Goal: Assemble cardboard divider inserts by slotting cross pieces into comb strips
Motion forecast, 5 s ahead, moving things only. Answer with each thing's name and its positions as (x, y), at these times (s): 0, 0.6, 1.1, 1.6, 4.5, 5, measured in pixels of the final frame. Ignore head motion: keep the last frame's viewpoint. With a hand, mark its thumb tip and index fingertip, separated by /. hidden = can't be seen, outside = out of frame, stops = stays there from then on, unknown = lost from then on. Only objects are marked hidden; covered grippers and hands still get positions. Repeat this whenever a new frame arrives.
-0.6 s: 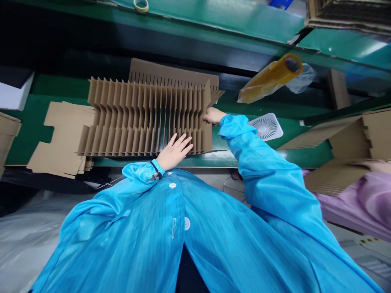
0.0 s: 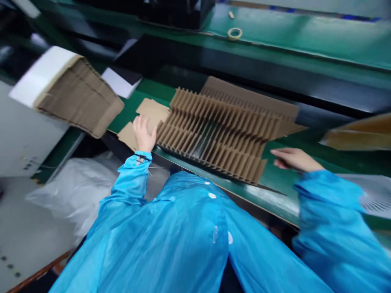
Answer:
cardboard divider grid assembly: (220, 134) (220, 134) (220, 134) (220, 134) (203, 126) (208, 128)
notched cardboard cross piece: (147, 124) (143, 128) (136, 124) (194, 118) hidden hidden
left hand: (156, 128)/(150, 118) (127, 137)/(118, 133) (113, 122)/(106, 121) (170, 156)/(174, 150) (240, 176)/(252, 176) (240, 177)/(249, 168)
right hand: (269, 152)/(269, 154) (257, 160)/(261, 154) (255, 160)/(259, 153) (213, 115)/(204, 114) unknown

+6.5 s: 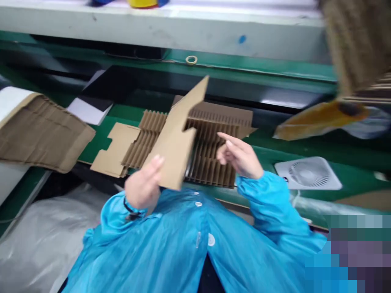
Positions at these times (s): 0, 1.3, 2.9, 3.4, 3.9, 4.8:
cardboard divider grid assembly: (195, 151) (182, 143) (186, 145) (188, 149) (176, 162) (176, 162)
notched cardboard cross piece: (117, 150) (117, 150) (117, 150) (117, 150) (121, 151) (151, 148)

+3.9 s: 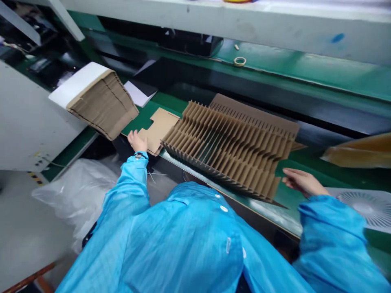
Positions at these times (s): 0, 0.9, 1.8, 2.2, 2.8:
cardboard divider grid assembly: (226, 151) (226, 151) (216, 138) stops
notched cardboard cross piece: (157, 132) (205, 129) (328, 167) (320, 166) (310, 166)
left hand: (149, 137)/(140, 131) (191, 168)/(197, 166) (243, 187)/(250, 178) stops

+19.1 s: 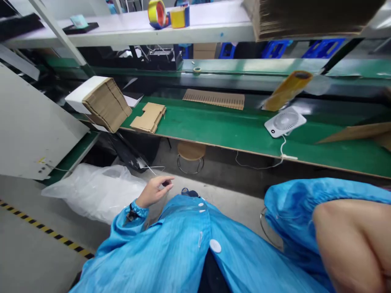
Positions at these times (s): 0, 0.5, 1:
left hand: (173, 185)/(176, 180) (176, 143)/(179, 142) (170, 136)/(169, 140)

